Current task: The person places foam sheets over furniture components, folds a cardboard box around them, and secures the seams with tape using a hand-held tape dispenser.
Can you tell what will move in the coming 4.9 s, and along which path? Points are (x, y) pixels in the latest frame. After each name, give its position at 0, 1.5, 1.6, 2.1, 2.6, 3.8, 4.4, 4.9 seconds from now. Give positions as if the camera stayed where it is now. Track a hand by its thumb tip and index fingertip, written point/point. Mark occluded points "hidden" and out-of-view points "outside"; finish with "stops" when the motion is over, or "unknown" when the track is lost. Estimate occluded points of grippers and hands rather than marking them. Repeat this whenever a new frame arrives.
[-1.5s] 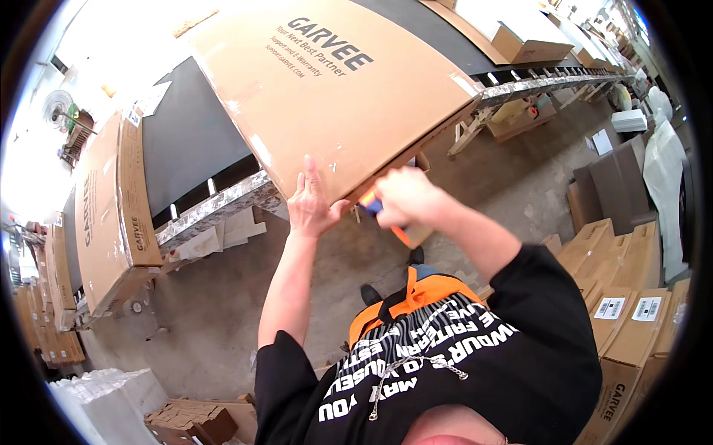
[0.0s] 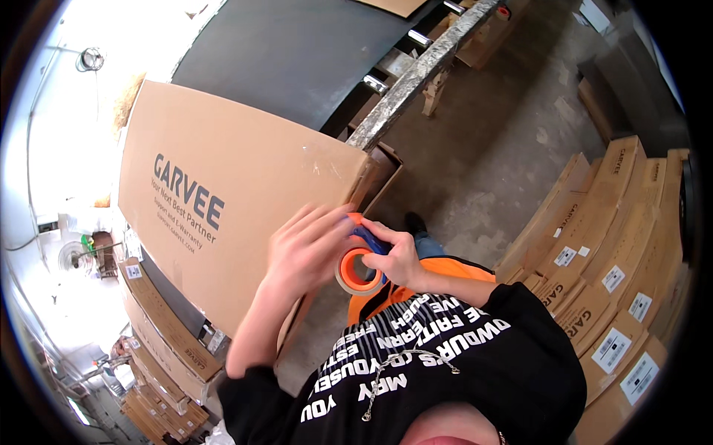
large GARVEE cardboard box: (228, 211) (217, 291) (219, 298) (225, 297) (225, 307) (233, 248) (222, 225) (216, 219)
blue and orange tape dispenser: (362, 259) (267, 359) (268, 356) (315, 362) (264, 351) (416, 256) (355, 205) (343, 305)
left hand: (343, 243)/(347, 224) (281, 343)/(292, 339) (281, 341)/(298, 340) (271, 337)/(279, 328) (278, 350)/(277, 332) (336, 242)/(311, 183) (339, 227)/(305, 172) (316, 199)/(311, 199)
right hand: (366, 259)/(362, 225) (267, 352)/(273, 340) (269, 352)/(272, 339) (319, 355)/(320, 331) (264, 350)/(261, 333) (418, 261)/(422, 232) (363, 197)/(332, 194) (361, 304)/(327, 287)

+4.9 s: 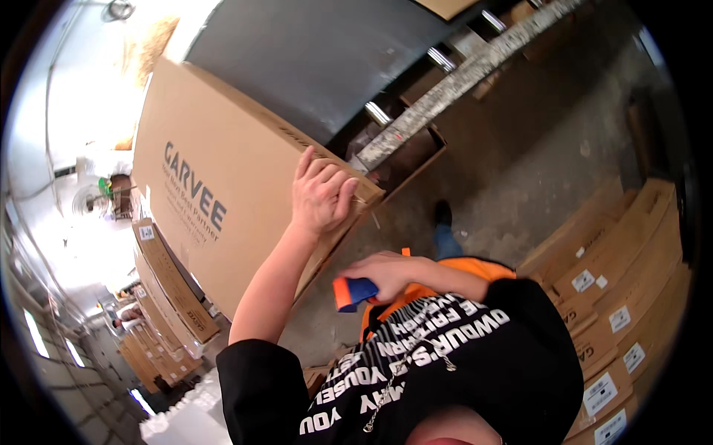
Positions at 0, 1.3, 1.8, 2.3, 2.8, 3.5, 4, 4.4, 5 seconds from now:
large GARVEE cardboard box: (234, 195) (211, 173) (199, 182) (185, 196) (203, 165) (201, 178) (185, 220) (196, 204) (204, 206)
blue and orange tape dispenser: (359, 293) (245, 23) (193, 180) (185, 215) (185, 215) (185, 215) (192, 153) (214, 144) (214, 144)
left hand: (351, 184)/(345, 182) (339, 274)/(334, 277) (248, 247)/(251, 240) (186, 261)/(190, 261) (184, 261)/(188, 256) (269, 293)/(274, 294) (188, 265)/(178, 268) (166, 222)/(164, 222) (160, 228)/(168, 229)
right hand: (378, 297)/(346, 274) (279, 7)/(272, 11) (210, 147)/(208, 146) (269, 193)/(260, 174) (308, 199)/(306, 179) (245, 13)/(245, 11) (210, 108)/(206, 101) (250, 169)/(247, 143) (231, 191)/(226, 176)

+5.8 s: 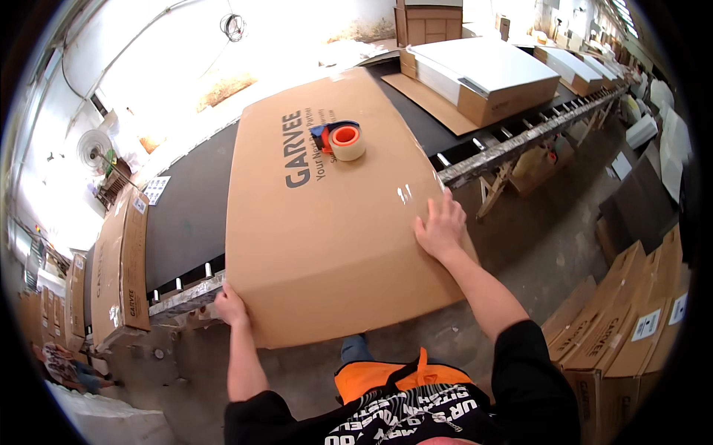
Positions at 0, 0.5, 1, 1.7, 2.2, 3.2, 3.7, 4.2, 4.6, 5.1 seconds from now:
large GARVEE cardboard box: (334, 206) (361, 200) (358, 179) (369, 177) (318, 185) (346, 171) (342, 179) (301, 216) (278, 215) (267, 224)
blue and orange tape dispenser: (340, 140) (340, 140) (340, 140) (340, 140) (340, 140) (407, 189) (419, 282) (422, 346) (295, 246) (344, 372)
left hand: (224, 281)/(230, 293) (247, 277)/(252, 285) (260, 251)/(257, 262) (360, 293)/(339, 256) (419, 258)/(415, 212) (399, 258)/(388, 218) (385, 265)/(374, 224) (355, 287)/(348, 242) (290, 324)/(261, 282) (285, 329)/(253, 285)
right hand: (422, 220)/(433, 202) (462, 205)/(482, 191) (465, 222)/(479, 206) (468, 198)/(449, 221) (349, 144)/(344, 119) (415, 205)/(415, 194) (419, 299)/(418, 289) (418, 344)/(422, 331) (282, 284)/(279, 260) (336, 376)/(332, 363)

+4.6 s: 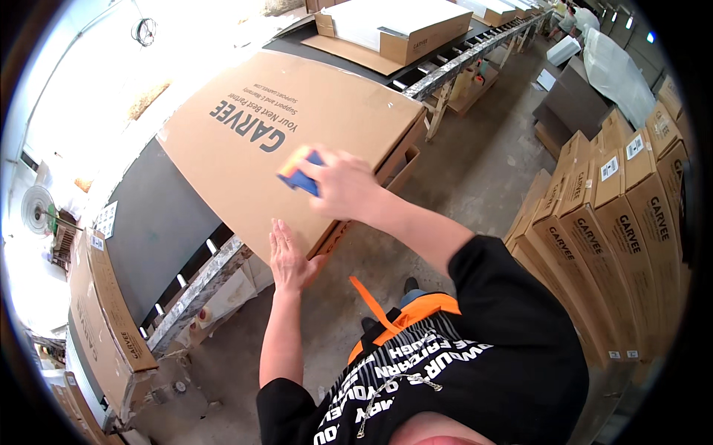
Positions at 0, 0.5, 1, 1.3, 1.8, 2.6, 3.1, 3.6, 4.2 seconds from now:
large GARVEE cardboard box: (290, 139) (282, 150) (286, 160) (280, 172) (280, 172) (273, 186) (260, 203) (266, 176) (282, 158)
blue and orange tape dispenser: (304, 172) (386, 285) (356, 244) (353, 250) (365, 271) (354, 242) (322, 275) (371, 284) (423, 135)
left hand: (322, 256)/(281, 221) (320, 263)/(276, 226) (319, 266)/(276, 229) (324, 262)/(294, 240) (324, 265)/(322, 258) (302, 279)/(270, 256) (297, 281)/(269, 252) (280, 290)/(276, 254) (276, 322)/(257, 285)
right hand: (322, 194)/(310, 174) (389, 284)/(376, 277) (373, 235)/(345, 233) (365, 239)/(340, 233) (377, 257)/(352, 260) (367, 238)/(343, 224) (330, 287)/(329, 274) (374, 279)/(363, 267) (432, 133)/(419, 135)

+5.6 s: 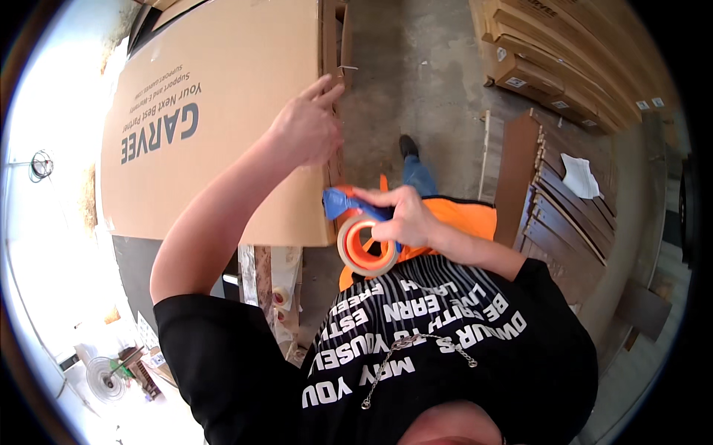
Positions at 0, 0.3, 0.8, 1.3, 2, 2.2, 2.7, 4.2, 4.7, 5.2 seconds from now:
large GARVEE cardboard box: (217, 122) (224, 157) (231, 154) (240, 162) (219, 117) (234, 86) (237, 38) (222, 64) (219, 65) (221, 85)
blue and orange tape dispenser: (362, 231) (341, 305) (383, 250) (321, 274) (477, 144) (436, 100) (309, 11) (410, 48) outside outside
left hand: (333, 143)/(324, 138) (335, 227)/(333, 214) (316, 243)/(333, 192) (337, 249)/(332, 195) (350, 214)/(341, 170) (335, 98)/(324, 45) (337, 26)/outside (302, 19)/(270, 11) (323, 15)/(289, 1) outside
right hand: (375, 229)/(358, 191) (346, 306)/(336, 275) (388, 250)/(371, 222) (319, 281)/(310, 260) (484, 150)/(482, 120) (445, 105)/(439, 80) (318, 5)/(290, 6) (416, 38)/(392, 57) outside outside

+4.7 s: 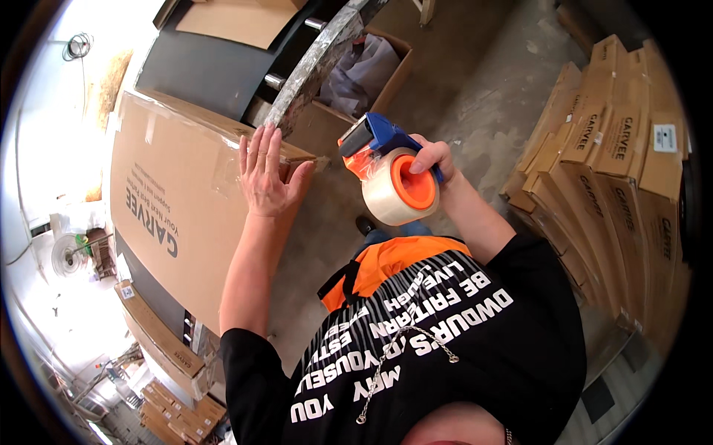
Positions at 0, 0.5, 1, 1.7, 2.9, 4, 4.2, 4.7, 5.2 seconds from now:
large GARVEE cardboard box: (195, 206) (194, 233) (194, 233) (194, 233) (194, 233) (194, 233) (195, 222) (185, 222) (175, 208)
blue and orange tape dispenser: (390, 172) (387, 194) (403, 209) (413, 210) (352, 210) (321, 249) (311, 250) (341, 240) (483, 172)
left hand: (307, 161)/(278, 131) (332, 187)/(352, 182) (363, 202)/(369, 195) (372, 196)/(387, 202) (292, 195)/(290, 167) (266, 200)/(260, 183) (287, 215)/(275, 208) (272, 217)/(265, 205) (324, 152)/(314, 146)
right hand: (418, 168)/(376, 155) (419, 202)/(379, 156) (425, 215)/(388, 162) (436, 216)/(402, 169) (372, 236)/(348, 204) (331, 249)/(310, 228) (315, 250)/(298, 229) (352, 252)/(340, 239) (488, 174)/(496, 153)

